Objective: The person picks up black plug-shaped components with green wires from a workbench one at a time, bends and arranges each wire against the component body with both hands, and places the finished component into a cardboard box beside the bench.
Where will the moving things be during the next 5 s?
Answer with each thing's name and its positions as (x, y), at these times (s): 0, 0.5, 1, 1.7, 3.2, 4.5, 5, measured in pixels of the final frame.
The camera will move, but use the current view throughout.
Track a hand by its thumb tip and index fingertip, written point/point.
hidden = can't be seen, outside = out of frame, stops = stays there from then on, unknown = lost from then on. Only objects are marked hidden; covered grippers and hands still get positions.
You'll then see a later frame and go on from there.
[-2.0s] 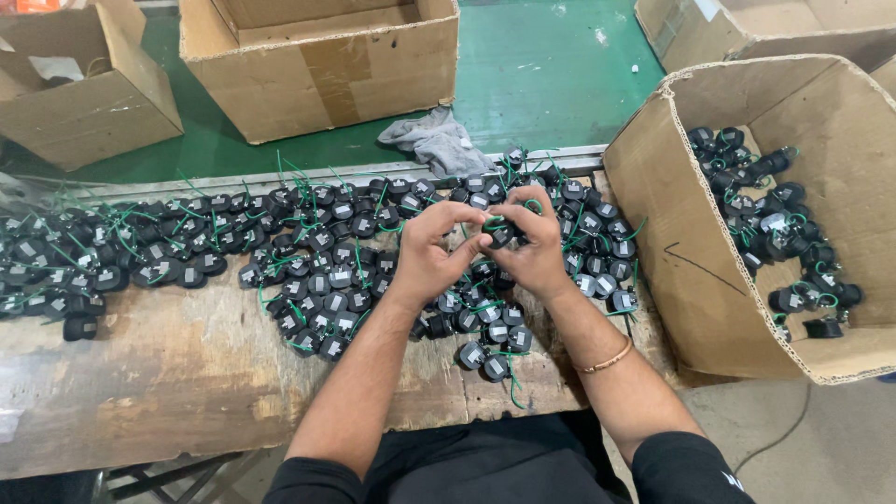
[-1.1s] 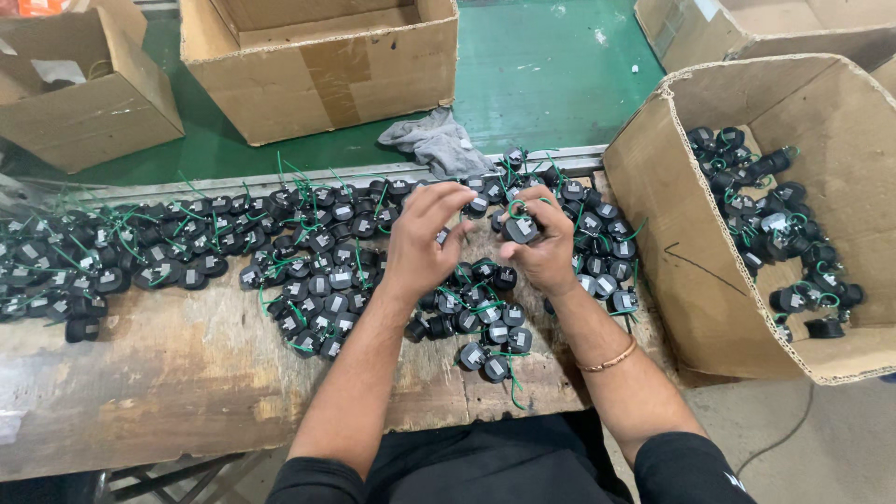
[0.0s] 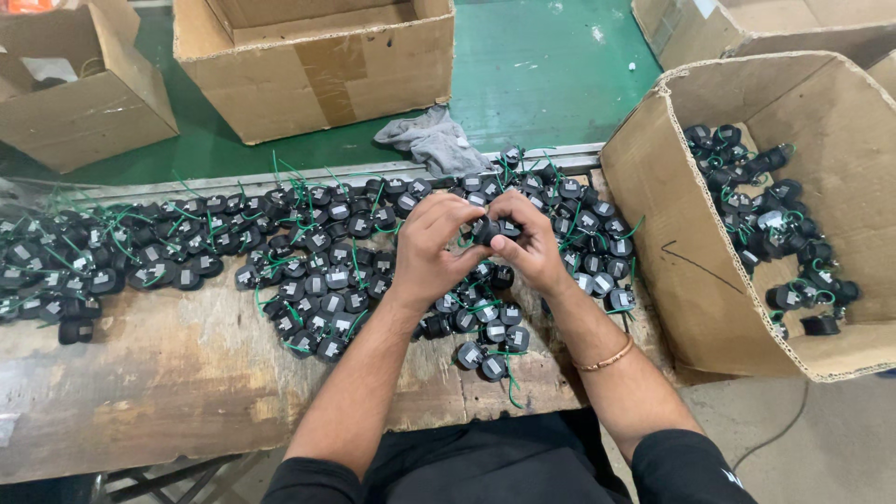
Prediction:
black plug component with green wire: (510, 228) (508, 233) (507, 232) (513, 218) (512, 210) (500, 248) (516, 236)
black plug component with green wire: (484, 231) (488, 231) (480, 229) (466, 212) (507, 234) (470, 246) (477, 232)
left hand: (493, 245)/(477, 212) (493, 255)/(491, 210) (479, 242)/(476, 209) (470, 228)/(463, 195) (431, 200)/(426, 176) (460, 208)/(463, 204) (469, 227)/(461, 217)
right hand: (494, 243)/(493, 223) (500, 237)/(495, 225) (508, 234)/(493, 229) (497, 229)/(499, 209) (533, 209)/(507, 200) (470, 263)/(460, 232) (480, 242)/(476, 218)

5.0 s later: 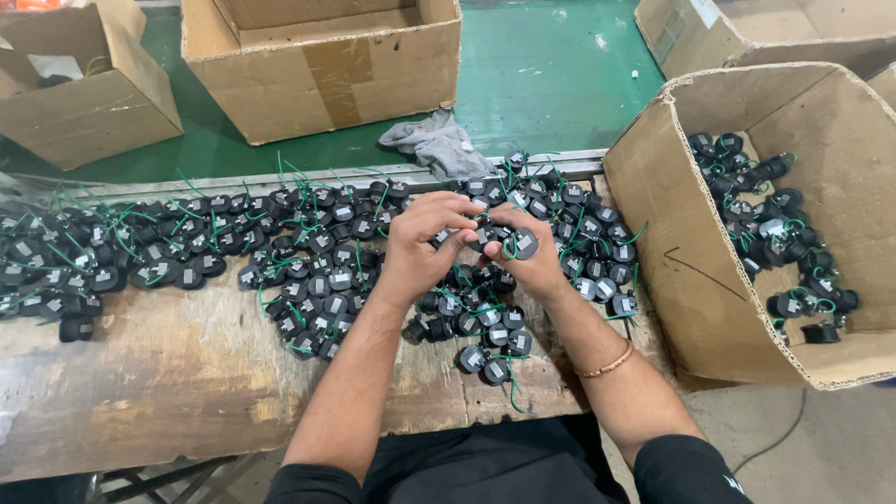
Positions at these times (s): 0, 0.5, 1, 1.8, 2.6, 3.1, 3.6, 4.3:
black plug component with green wire: (521, 244) (514, 253) (682, 155) hidden hidden hidden hidden hidden
black plug component with green wire: (483, 239) (477, 245) (648, 165) hidden hidden hidden hidden hidden
black plug component with long green wire: (496, 371) (496, 371) (496, 371) (496, 371) (496, 371) (496, 371) (502, 312) (505, 291)
left hand: (475, 235)/(468, 224) (472, 225)/(457, 216) (454, 211)/(445, 204) (510, 301)/(513, 277) (498, 307)/(502, 295) (509, 368)/(540, 320) (489, 320)/(507, 304) (487, 243)/(487, 223)
right hand: (485, 250)/(482, 226) (474, 262)/(484, 230) (719, 160)/(693, 132) (865, 128)/(792, 125) outside/(895, 192) outside/(885, 215) outside (885, 228)/(891, 188)

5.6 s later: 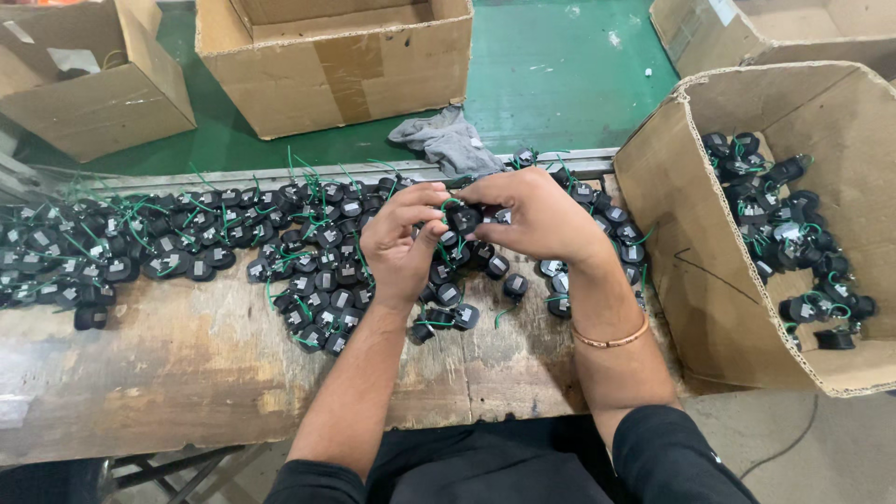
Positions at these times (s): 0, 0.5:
left hand: (448, 225)/(437, 214) (435, 216)/(421, 201)
right hand: (477, 239)/(459, 200) (456, 258)/(447, 208)

